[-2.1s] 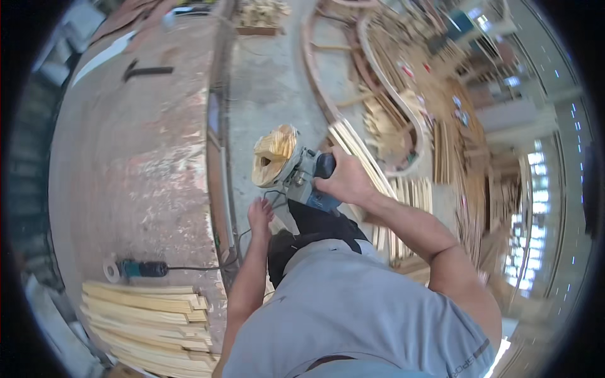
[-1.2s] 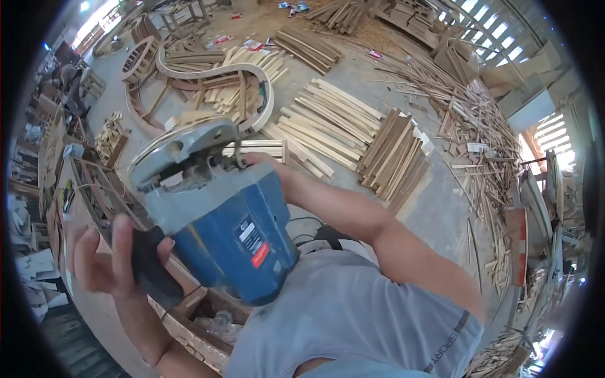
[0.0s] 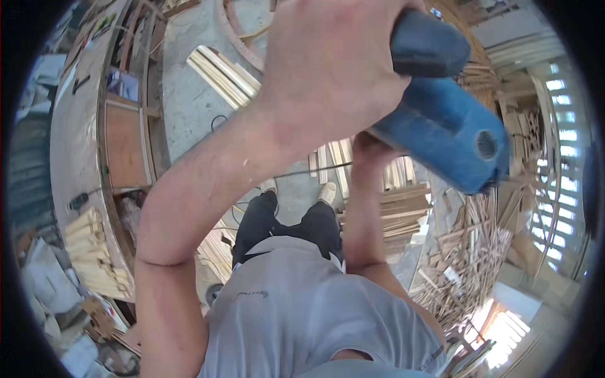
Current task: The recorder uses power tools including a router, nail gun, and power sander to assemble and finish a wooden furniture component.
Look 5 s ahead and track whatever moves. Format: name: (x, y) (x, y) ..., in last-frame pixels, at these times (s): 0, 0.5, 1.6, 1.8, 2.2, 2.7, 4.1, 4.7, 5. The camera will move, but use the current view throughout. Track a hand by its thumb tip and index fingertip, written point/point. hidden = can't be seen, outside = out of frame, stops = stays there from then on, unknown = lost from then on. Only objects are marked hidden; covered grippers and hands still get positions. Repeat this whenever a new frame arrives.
blue plunge router: (435, 118) (415, 112) (285, 113) (281, 116) (281, 116) (285, 112) (290, 127) stops
black router power cord: (317, 170) (418, 178) (318, 123) stops
left hand: (414, 54)/(409, 23) (382, 93)/(374, 70) (262, 131)/(258, 130) (261, 134)/(257, 133) (262, 136)/(257, 135) (265, 136)/(259, 136) stops
right hand: (411, 132)/(400, 107) (491, 137)/(495, 127) (314, 97)/(312, 89) (310, 99)/(309, 92) (309, 98)/(307, 90) (307, 93)/(304, 85) (304, 96)/(305, 92) stops

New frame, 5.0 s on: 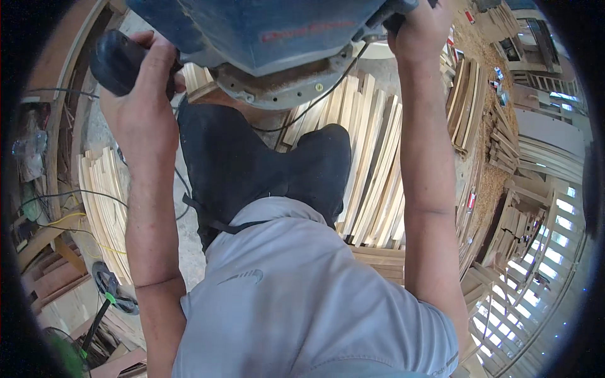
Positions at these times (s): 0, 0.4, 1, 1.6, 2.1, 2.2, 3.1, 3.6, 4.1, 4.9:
blue plunge router: (274, 36) (267, 34) (260, 11) outside outside outside outside outside outside outside
black router power cord: (326, 94) (326, 94) (326, 94) (326, 94) (326, 94) (326, 94) (326, 94) (326, 94) (326, 94) (313, 27)
left hand: (159, 43)/(159, 37) (154, 28)/(155, 23) (149, 8)/(146, 1) outside outside outside outside outside outside outside

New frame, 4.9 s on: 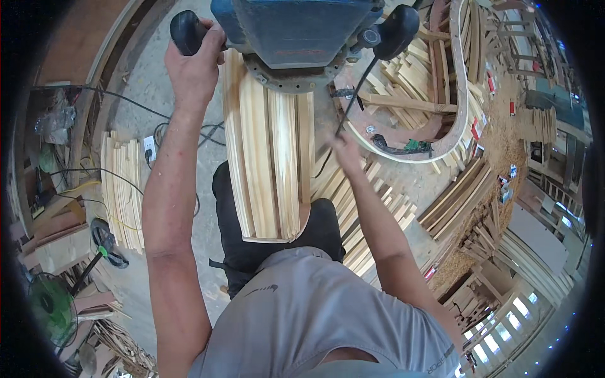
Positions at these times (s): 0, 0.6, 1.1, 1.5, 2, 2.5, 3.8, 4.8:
blue plunge router: (298, 36) (310, 24) (311, 17) (313, 20) (314, 16) (318, 12) (351, 0) outside
black router power cord: (340, 128) (383, 185) (276, 131) (253, 137) (285, 180) (286, 1) stops
left hand: (219, 29)/(215, 28) (227, 23)/(222, 26) (226, 23)/(220, 28) (224, 22)/(217, 22) (227, 21)/(221, 23) (234, 23)/(227, 28) (241, 22)/(228, 19) outside
right hand: (333, 136)/(340, 136) (309, 214)/(296, 230) (239, 196)/(241, 165) (221, 228)/(227, 212) (212, 199)/(217, 181) (343, 171)/(339, 159) (403, 3)/outside outside

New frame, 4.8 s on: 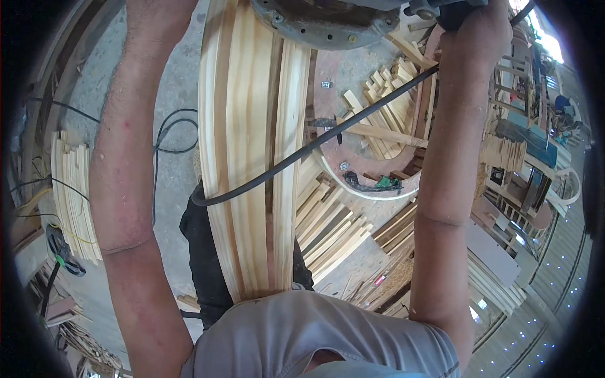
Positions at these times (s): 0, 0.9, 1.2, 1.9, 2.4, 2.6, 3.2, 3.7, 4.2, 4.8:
blue plunge router: (331, 14) outside outside outside outside outside outside outside hidden (208, 17)

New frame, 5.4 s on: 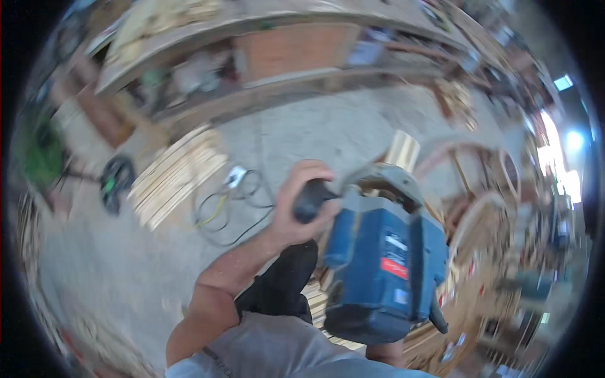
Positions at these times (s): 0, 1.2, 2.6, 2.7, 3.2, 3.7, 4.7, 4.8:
blue plunge router: (383, 255) (145, 236) (80, 53) (97, 28) outside (135, 6) stops
curved slatted wooden frame: (399, 161) (399, 161) (399, 161) (399, 161) (399, 161) (399, 161) (414, 146) (415, 153)
left hand: (334, 206)/(328, 179) (57, 237)/(63, 216) (70, 37)/(72, 34) (89, 13)/(91, 10) outside (119, 27)/(124, 30) (129, 72)/(129, 74) (127, 92)/(127, 94)
right hand: (413, 255)/(425, 253) (161, 210)/(175, 184) (221, 163)/(222, 169) (223, 176)/(222, 184) (198, 116)/(198, 126) (161, 166)/(166, 178) (360, 243)/(362, 254) (375, 237)/(377, 248)

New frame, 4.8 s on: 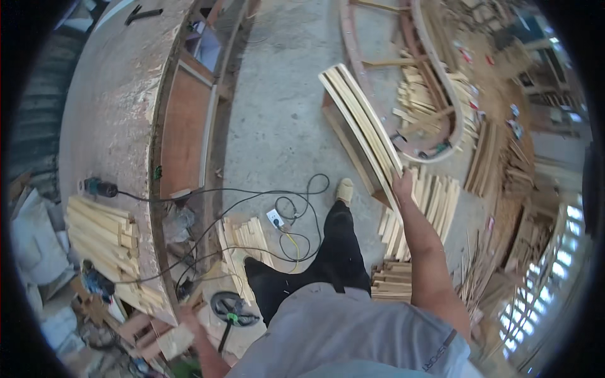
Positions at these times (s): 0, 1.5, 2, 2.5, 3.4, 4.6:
curved slatted wooden frame: (364, 134) hidden (93, 76) (72, 53) (111, 66) (121, 6)
black claw hammer: (143, 14) (143, 14) (143, 14) (143, 14) outside outside

